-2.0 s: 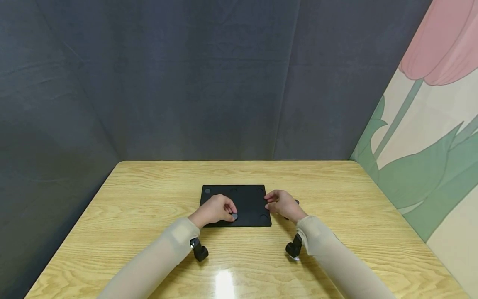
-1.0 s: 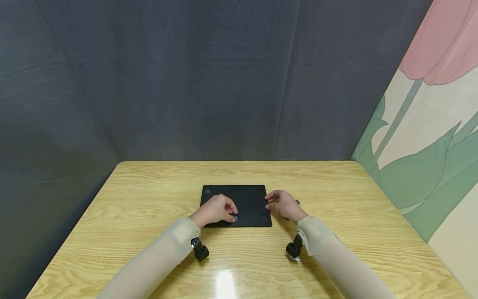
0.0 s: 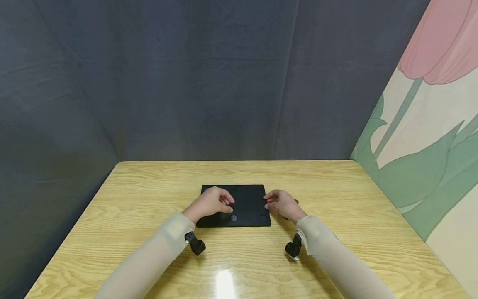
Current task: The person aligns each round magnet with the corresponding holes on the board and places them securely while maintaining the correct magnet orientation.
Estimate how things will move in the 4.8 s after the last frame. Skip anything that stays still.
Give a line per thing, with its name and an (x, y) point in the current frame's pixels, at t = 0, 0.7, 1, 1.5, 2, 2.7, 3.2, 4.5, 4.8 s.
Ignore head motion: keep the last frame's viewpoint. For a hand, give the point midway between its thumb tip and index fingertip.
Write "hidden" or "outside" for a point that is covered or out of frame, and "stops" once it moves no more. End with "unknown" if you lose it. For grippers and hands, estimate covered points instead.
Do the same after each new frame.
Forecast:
left hand: (238, 207) (221, 189) (211, 187) (201, 194) (204, 200) (205, 205) stops
right hand: (271, 203) (271, 204) (270, 204) (271, 203) (271, 204) (270, 204) (271, 203) (288, 187) (291, 195)

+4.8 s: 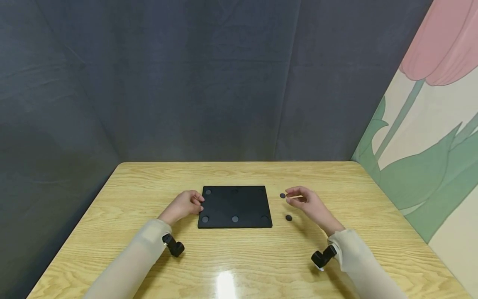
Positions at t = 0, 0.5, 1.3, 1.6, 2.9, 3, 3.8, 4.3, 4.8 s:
right hand: (292, 196) (294, 205) (296, 215) (295, 217) (295, 219) (295, 219) (295, 219) stops

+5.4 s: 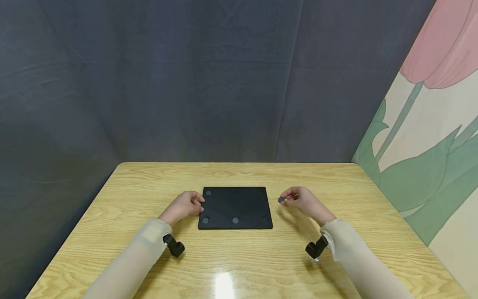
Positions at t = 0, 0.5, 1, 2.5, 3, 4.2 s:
round dark gray magnet: (281, 200) (266, 188) (255, 185) (234, 189) stops
right hand: (287, 201) (272, 190) (261, 186) (240, 190) stops

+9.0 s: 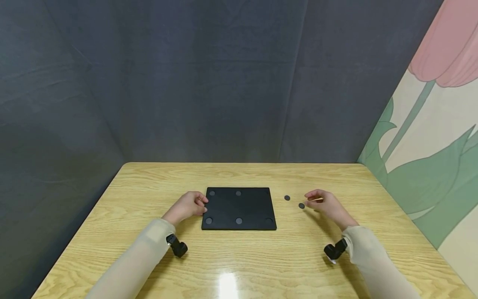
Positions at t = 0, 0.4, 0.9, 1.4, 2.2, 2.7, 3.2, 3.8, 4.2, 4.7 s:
round dark gray magnet: (302, 205) (302, 205) (302, 205) (302, 206) (301, 205) (302, 205) (301, 205) (302, 206) (299, 206) (292, 201)
right hand: (310, 200) (307, 203) (306, 206) (307, 207) (307, 207) (307, 207) (306, 207) (306, 207) (305, 206) (298, 202)

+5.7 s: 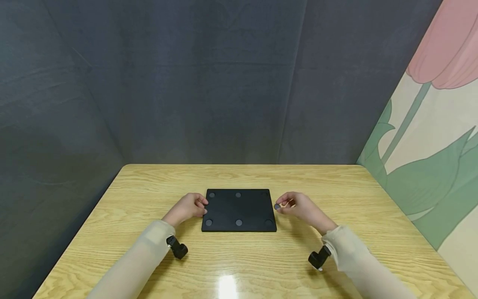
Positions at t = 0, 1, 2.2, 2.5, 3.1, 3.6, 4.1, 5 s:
round dark gray magnet: (276, 207) (270, 219) stops
right hand: (283, 208) (275, 221) stops

